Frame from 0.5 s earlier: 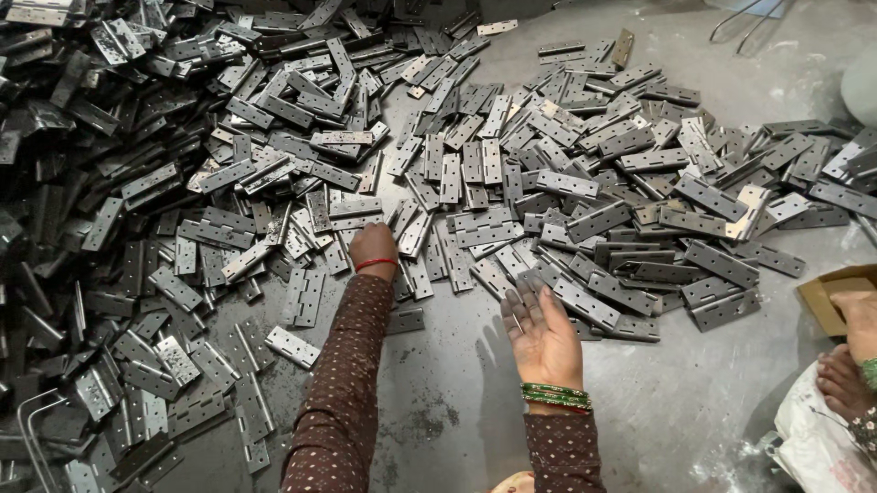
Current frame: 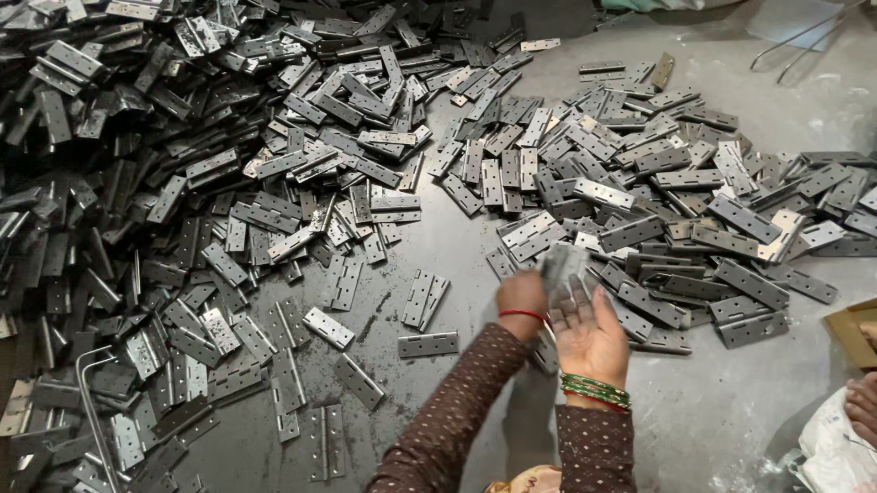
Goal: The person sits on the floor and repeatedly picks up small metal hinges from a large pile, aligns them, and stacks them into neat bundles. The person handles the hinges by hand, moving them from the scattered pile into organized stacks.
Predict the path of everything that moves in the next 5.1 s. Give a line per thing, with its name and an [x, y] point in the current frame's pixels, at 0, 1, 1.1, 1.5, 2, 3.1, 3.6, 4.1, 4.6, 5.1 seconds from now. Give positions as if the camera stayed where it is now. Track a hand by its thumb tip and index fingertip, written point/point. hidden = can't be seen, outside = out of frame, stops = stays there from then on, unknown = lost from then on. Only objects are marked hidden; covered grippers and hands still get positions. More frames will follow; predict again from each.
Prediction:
bunch of folded steel hinges: [551, 281] [554, 338] [554, 338] [554, 338] [554, 338] hidden hidden hidden hidden hidden
steel butt hinge: [423, 299] [435, 296] [436, 291] [568, 274] [590, 276] hidden hidden hidden hidden hidden
dark folded steel hinge: [428, 345] [428, 345] [428, 345] [429, 349] [432, 353] [467, 355] [491, 347] [588, 199] hidden hidden
left hand: [539, 283]/[531, 282] [439, 305]/[416, 285] [438, 306]/[419, 285] [493, 257]/[477, 230] [427, 352]/[430, 337] [448, 348]/[442, 326] [451, 351]/[452, 346] [576, 175]/[563, 178] [576, 296]/[583, 268] [376, 332]/[368, 318]
right hand: [602, 292]/[587, 279] [654, 307]/[641, 292] [652, 307]/[640, 292] [649, 306]/[635, 291] [647, 305]/[634, 293] [494, 364]/[484, 361] [569, 316]/[529, 327] [602, 312]/[625, 305] [578, 327]/[604, 311] [422, 404]/[433, 360]

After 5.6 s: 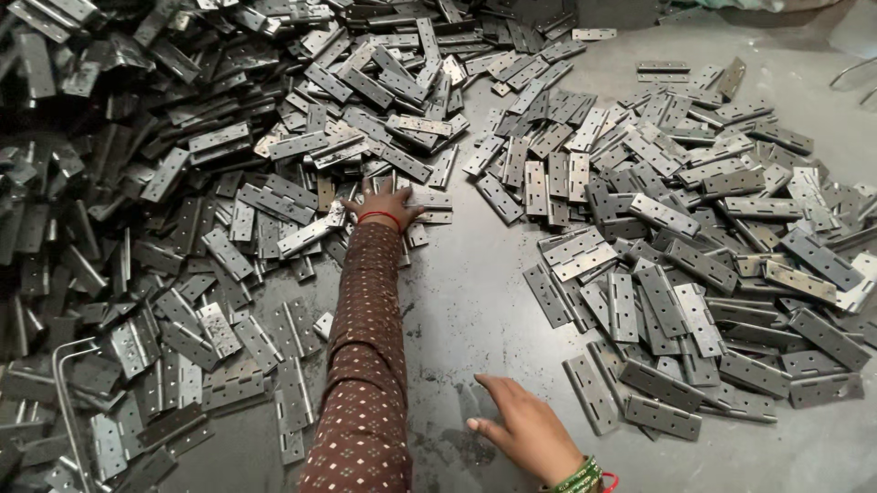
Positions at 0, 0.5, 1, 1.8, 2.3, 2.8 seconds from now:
handful of loose steel hinges: [404, 208] [392, 297] [398, 435] [416, 432] stops
open steel hinge: hidden hidden [430, 422] [427, 415] [451, 386] [522, 365]
open steel hinge: hidden hidden [367, 301] [375, 287] [371, 350] [434, 361]
left hand: [426, 212]/[410, 192] [409, 300]/[396, 270] [358, 364]/[354, 340] [366, 285]/[348, 281] [369, 354]/[362, 339] [444, 362]/[425, 338]
right hand: [472, 425]/[478, 375] [483, 430]/[493, 377] [449, 441]/[449, 394] [447, 418]/[438, 410] [451, 384]/[459, 361] [529, 342]/[516, 339]

